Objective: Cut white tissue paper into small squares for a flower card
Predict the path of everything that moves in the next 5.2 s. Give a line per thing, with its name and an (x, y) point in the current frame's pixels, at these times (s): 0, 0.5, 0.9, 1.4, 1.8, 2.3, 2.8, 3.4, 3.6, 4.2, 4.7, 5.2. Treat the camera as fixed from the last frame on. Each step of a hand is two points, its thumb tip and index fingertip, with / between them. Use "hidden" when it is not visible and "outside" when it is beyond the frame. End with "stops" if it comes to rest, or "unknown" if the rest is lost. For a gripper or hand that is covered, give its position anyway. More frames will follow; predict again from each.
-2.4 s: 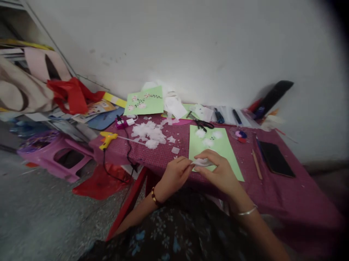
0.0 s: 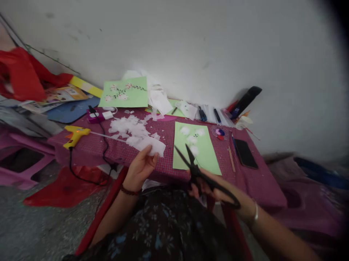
black-handled scissors: (201, 177) (200, 182) (199, 180) (197, 179) (196, 180) (198, 178) (198, 181) (203, 177) (202, 175) (222, 157) (245, 177) (245, 177)
white tissue paper: (151, 146) (159, 147) (156, 149) (161, 147) (162, 149) (167, 152) (167, 156) (173, 166) (174, 166) (154, 147) (165, 152) (163, 159)
left hand: (152, 146)/(149, 143) (159, 146)/(156, 145) (169, 158)/(166, 152) (159, 145)/(162, 148) (161, 148)/(165, 151) (170, 154)/(176, 165) (168, 156)/(167, 169) (176, 165)/(177, 171) (174, 164)/(174, 174) (161, 152)/(158, 150) (169, 161)/(171, 156) (167, 162)/(165, 154)
right hand: (215, 189)/(190, 170) (213, 194)/(188, 182) (212, 192)/(187, 181) (209, 187)/(186, 181) (208, 187)/(184, 183) (206, 183)/(188, 184) (204, 179)/(189, 187) (205, 179)/(188, 182) (203, 179)/(187, 179) (219, 163)/(222, 158) (207, 160)/(204, 150) (165, 150)/(168, 151)

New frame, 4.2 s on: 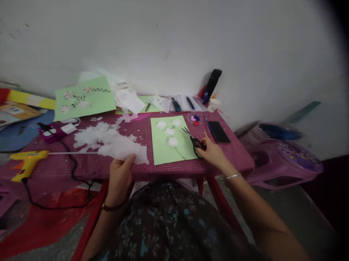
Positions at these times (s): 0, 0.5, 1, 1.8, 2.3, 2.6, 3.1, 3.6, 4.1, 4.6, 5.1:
black-handled scissors: (195, 142) (201, 157) (201, 157) (201, 157) (201, 157) (201, 157) (201, 157) (201, 157) (201, 157) (190, 145) (181, 157)
white tissue paper: (126, 151) (141, 152) (138, 160) (152, 126) (157, 118) (152, 137) (157, 159) (148, 150) (147, 152) (132, 152) (114, 154)
left hand: (134, 154)/(132, 153) (147, 160)/(148, 154) (143, 162)/(141, 154) (130, 136)/(124, 128) (147, 130)/(145, 128) (134, 137)/(132, 135) (124, 170)/(126, 170) (127, 148)/(114, 132) (135, 145)/(147, 145) (137, 152)/(131, 151) (124, 154)/(118, 153)
right hand: (197, 148)/(199, 142) (180, 149)/(175, 140) (138, 151)/(141, 151) (151, 119)/(155, 120) (166, 111)/(170, 113) (170, 132)/(172, 129) (187, 148)/(183, 151) (176, 151)/(171, 156) (170, 156)/(162, 158) (191, 150)/(184, 143) unknown

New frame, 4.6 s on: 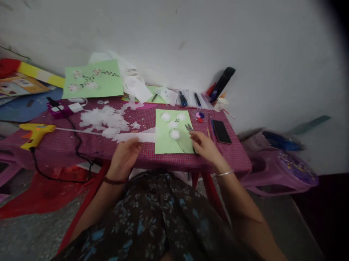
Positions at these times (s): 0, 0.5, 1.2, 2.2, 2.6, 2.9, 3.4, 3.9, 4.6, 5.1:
black-handled scissors: (194, 138) (184, 147) (162, 168) (165, 165) (167, 162) (173, 159) (181, 158) (174, 159) (168, 162) (167, 159)
white tissue paper: (136, 137) (119, 137) (122, 133) (129, 134) (132, 132) (134, 137) (140, 130) (149, 140) (152, 145) (153, 148)
left hand: (141, 138)/(135, 136) (128, 138)/(123, 136) (120, 130)/(114, 130) (135, 134)/(129, 132) (143, 138)/(137, 132) (147, 142)/(143, 127) (148, 140)/(144, 125) (157, 149)/(153, 131) (149, 136)/(151, 137) (151, 142)/(151, 140)

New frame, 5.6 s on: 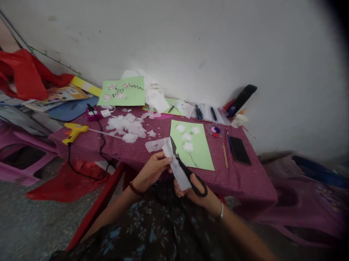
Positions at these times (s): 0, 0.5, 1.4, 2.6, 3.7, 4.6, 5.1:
black-handled scissors: (185, 170) (181, 166) (176, 137) (155, 108) (151, 107) (152, 111) (186, 124)
white tissue paper: (176, 164) (167, 161) (147, 125) (135, 116) (135, 117) (134, 119) (140, 125)
left hand: (174, 160)/(173, 160) (167, 152)/(166, 151) (152, 125)/(152, 115) (137, 117)/(136, 119) (136, 118)/(132, 120) (133, 119)/(131, 121) unknown
right hand: (193, 173)/(173, 177) (192, 169)/(174, 175) (167, 146)/(164, 144) (158, 121)/(158, 129) (155, 118)/(157, 129) (158, 126)/(156, 127) (186, 137)/(184, 133)

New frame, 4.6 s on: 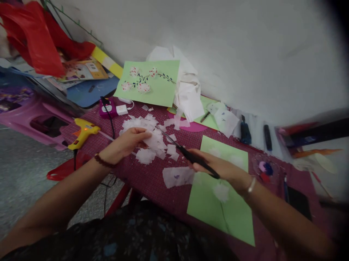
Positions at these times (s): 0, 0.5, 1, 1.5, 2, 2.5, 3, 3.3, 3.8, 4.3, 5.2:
black-handled scissors: (190, 156) (236, 184) (251, 217) (256, 225) (252, 230) stops
white tissue paper: (154, 136) (161, 150) (169, 166) (202, 192) (184, 181) (146, 135) hidden hidden hidden hidden hidden
small white tissue square: hidden (172, 149) (172, 149) (172, 149) (172, 149) (172, 149) (172, 149) (172, 149) (172, 149) (172, 149) (171, 137)
right hand: (191, 169)/(184, 158) (230, 194)/(223, 176) (255, 236)/(253, 213) (248, 235)/(249, 219) (186, 191)/(187, 178) (185, 135)/(183, 137) (174, 138)/(171, 137) (174, 138)/(171, 139) (176, 138)/(172, 139) (173, 153)/(172, 150) (173, 137)/(176, 141)

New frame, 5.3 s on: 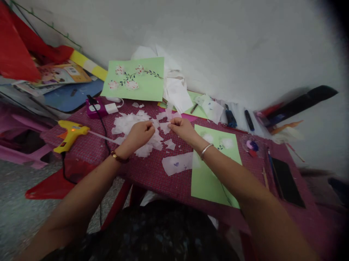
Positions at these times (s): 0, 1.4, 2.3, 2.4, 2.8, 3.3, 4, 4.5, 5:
small white tissue square: (165, 128) (240, 166) (238, 169) (237, 170) (233, 156) (184, 138) (167, 133) (164, 134) (172, 126)
left hand: (153, 129)/(151, 135) (163, 139)/(168, 137) (171, 145)/(169, 153) (172, 141)/(169, 148) (183, 151)/(182, 151) (182, 143)/(184, 143) (166, 136)/(167, 143) (166, 134)/(165, 140) (140, 124)/(138, 131)
right hand: (168, 125)/(171, 129) (247, 172)/(240, 164) (242, 172)/(234, 163) (243, 177)/(234, 170) (235, 156)/(236, 158) (183, 135)/(187, 139) (168, 134)/(170, 135) (163, 133)/(165, 133) (174, 124)/(174, 126)

